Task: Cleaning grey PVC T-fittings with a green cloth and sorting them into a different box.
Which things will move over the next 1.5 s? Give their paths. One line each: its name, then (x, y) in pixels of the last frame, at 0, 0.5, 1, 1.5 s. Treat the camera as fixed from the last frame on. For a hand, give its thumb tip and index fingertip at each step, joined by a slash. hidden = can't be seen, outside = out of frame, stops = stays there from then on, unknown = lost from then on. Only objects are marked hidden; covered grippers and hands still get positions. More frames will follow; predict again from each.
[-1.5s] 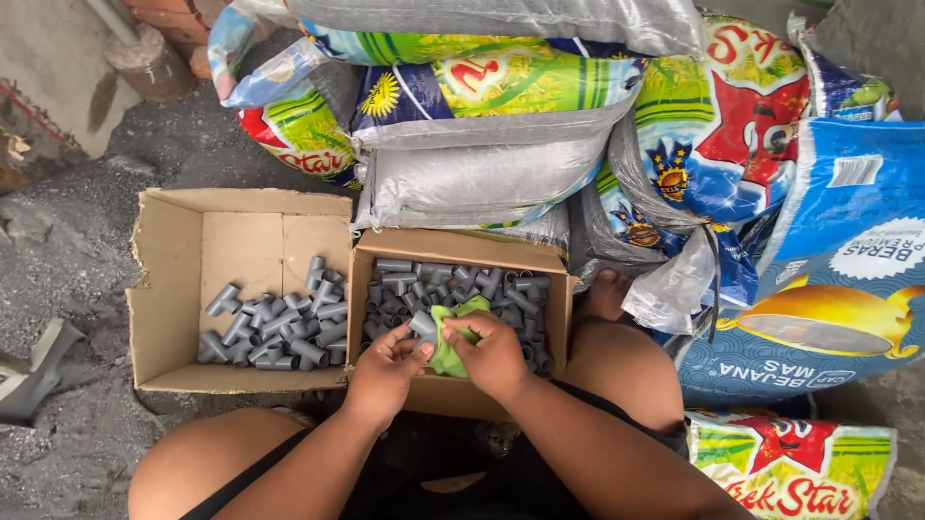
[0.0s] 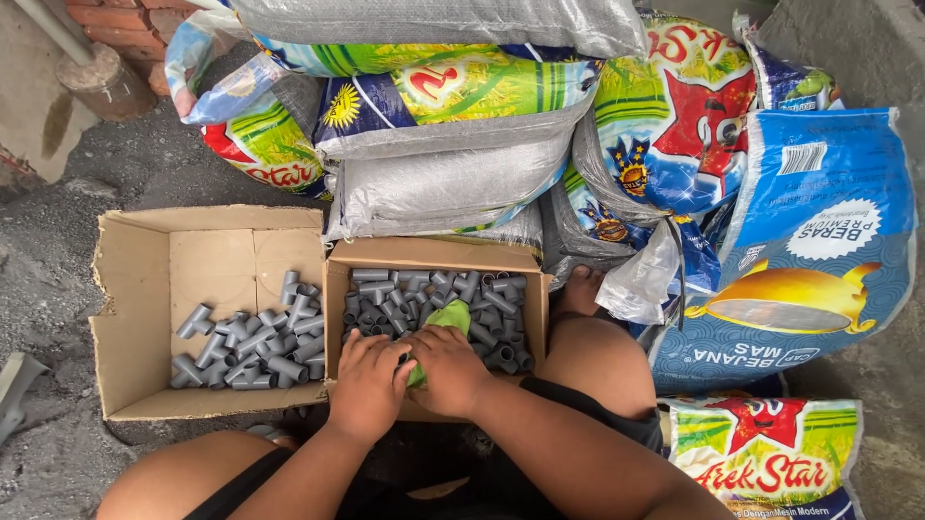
grey PVC T-fitting: (405, 360) (425, 363) (432, 359) (435, 340)
green cloth: (447, 321) (449, 316) (448, 322) (432, 358)
left hand: (411, 365)/(406, 349) (434, 379)/(420, 343) (380, 338)/(416, 308) (401, 345)/(409, 306)
right hand: (407, 393)/(402, 346) (434, 378)/(427, 360) (416, 395)/(404, 367) (416, 367)/(409, 332)

